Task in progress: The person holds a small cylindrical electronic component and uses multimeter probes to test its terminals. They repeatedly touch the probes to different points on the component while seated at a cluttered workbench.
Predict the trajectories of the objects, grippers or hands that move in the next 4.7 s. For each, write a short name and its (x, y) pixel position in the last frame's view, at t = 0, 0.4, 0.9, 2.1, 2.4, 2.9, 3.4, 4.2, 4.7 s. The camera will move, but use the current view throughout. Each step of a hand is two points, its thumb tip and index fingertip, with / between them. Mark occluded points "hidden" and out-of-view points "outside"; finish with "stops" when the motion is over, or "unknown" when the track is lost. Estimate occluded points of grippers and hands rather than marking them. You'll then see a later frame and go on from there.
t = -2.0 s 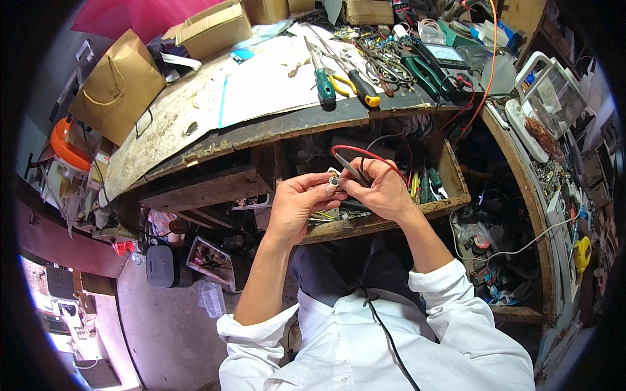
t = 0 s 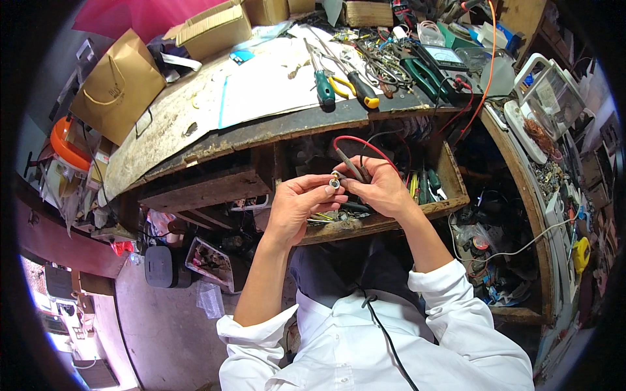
pair of red and black multimeter probes: (352, 167) (353, 166) (352, 165) (351, 166) (353, 166) (353, 165) (353, 166) (379, 161) (388, 152)
left hand: (331, 186)/(335, 178) (320, 175)/(329, 179) (329, 182)/(329, 178) (334, 187)/(334, 179) (330, 184)/(333, 177) (332, 186)/(332, 178) (336, 189)/(339, 176) (331, 182)/(331, 171) (328, 181)/(327, 169)
right hand: (343, 183)/(339, 173) (344, 180)/(342, 177) (345, 178)/(342, 176) (342, 180)/(342, 179) (342, 182)/(341, 175) (343, 180)/(343, 178) (344, 178)/(343, 176) (382, 138)/(374, 158) (393, 134)/(387, 137)

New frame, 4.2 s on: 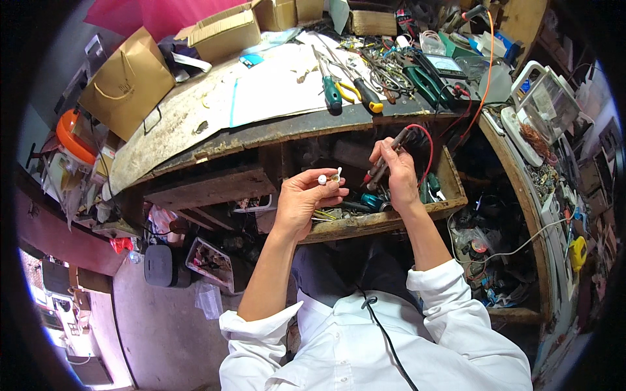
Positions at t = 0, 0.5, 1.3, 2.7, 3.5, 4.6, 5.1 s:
right hand: (386, 140)/(377, 160) (396, 137)/(390, 141) (378, 158)/(372, 159) (377, 159)/(373, 160) (371, 163)/(366, 162) stops

